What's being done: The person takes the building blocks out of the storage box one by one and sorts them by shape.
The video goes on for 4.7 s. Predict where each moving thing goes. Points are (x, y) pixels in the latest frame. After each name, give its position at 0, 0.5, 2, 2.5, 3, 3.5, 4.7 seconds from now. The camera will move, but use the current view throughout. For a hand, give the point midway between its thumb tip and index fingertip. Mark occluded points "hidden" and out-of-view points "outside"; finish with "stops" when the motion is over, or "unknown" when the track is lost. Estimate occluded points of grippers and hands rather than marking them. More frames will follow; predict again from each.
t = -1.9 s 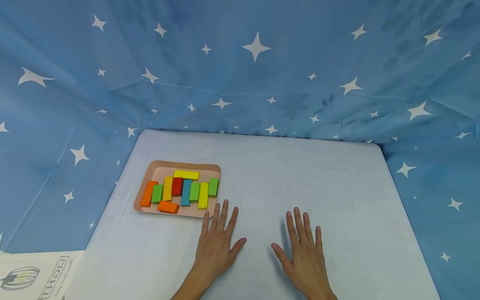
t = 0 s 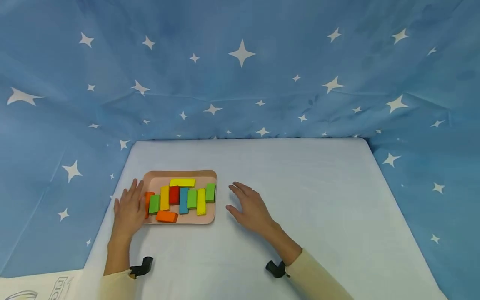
short green block: (210, 193) (211, 193) (286, 160) (296, 160) stops
right hand: (232, 197) (212, 192) (288, 160) (300, 161) (303, 161) (303, 161) (214, 184)

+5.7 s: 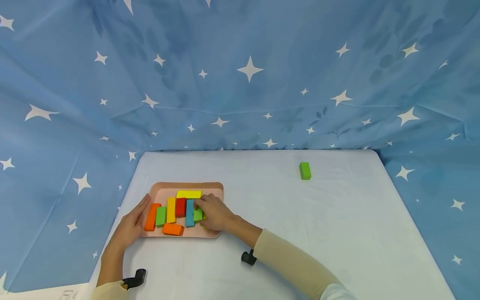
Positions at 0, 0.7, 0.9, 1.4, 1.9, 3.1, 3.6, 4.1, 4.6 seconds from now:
short green block: (198, 213) (214, 195) (239, 179) (280, 168) (286, 170) stops
right hand: (201, 218) (217, 198) (241, 182) (284, 170) (291, 171) (291, 169) (257, 171) (206, 186) (180, 212)

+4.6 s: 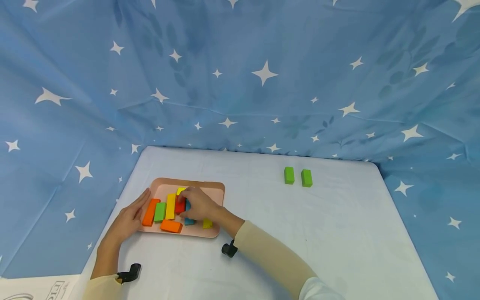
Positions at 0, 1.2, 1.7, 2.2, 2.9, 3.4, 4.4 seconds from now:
short red block: (180, 206) (189, 199) (244, 173) (268, 171) stops
right hand: (182, 210) (191, 200) (246, 173) (272, 170) (275, 172) (275, 172) (239, 175)

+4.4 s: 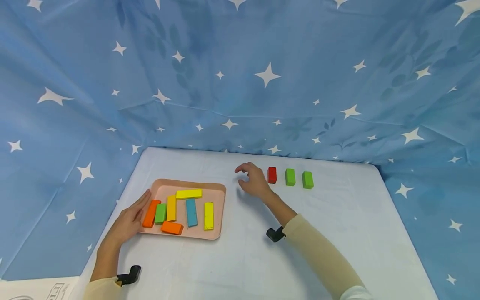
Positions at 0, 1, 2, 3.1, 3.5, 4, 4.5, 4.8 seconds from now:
short green block: (161, 214) (159, 215) (157, 211) (212, 171) (232, 166) (246, 171) (251, 174) (252, 175)
right hand: (240, 176) (162, 219) (157, 213) (212, 172) (233, 167) (248, 170) (253, 174) (254, 176)

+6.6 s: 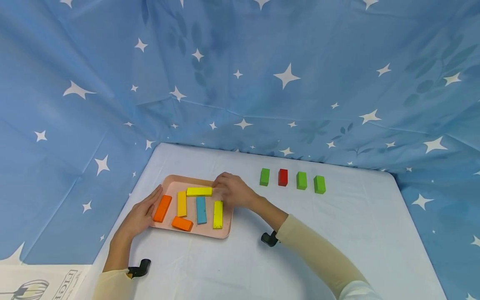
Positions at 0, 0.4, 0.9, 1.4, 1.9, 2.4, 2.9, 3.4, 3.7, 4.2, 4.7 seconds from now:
short orange block: (182, 224) (182, 224) (183, 225) (182, 225) (185, 226) (187, 226) (189, 220) (210, 186) (225, 171) (240, 170) (246, 173)
right hand: (221, 192) (194, 219) (187, 231) (185, 231) (189, 229) (189, 230) (192, 225) (209, 190) (225, 173) (241, 172) (246, 174)

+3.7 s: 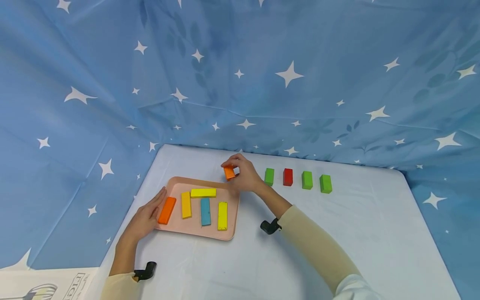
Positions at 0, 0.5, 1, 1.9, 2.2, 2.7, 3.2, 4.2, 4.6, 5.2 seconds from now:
short orange block: (229, 172) (244, 170) (249, 173) stops
right hand: (228, 174) (245, 172) (250, 174) (252, 176) (250, 173) (226, 189) (213, 212) (216, 219) (219, 224) (220, 224)

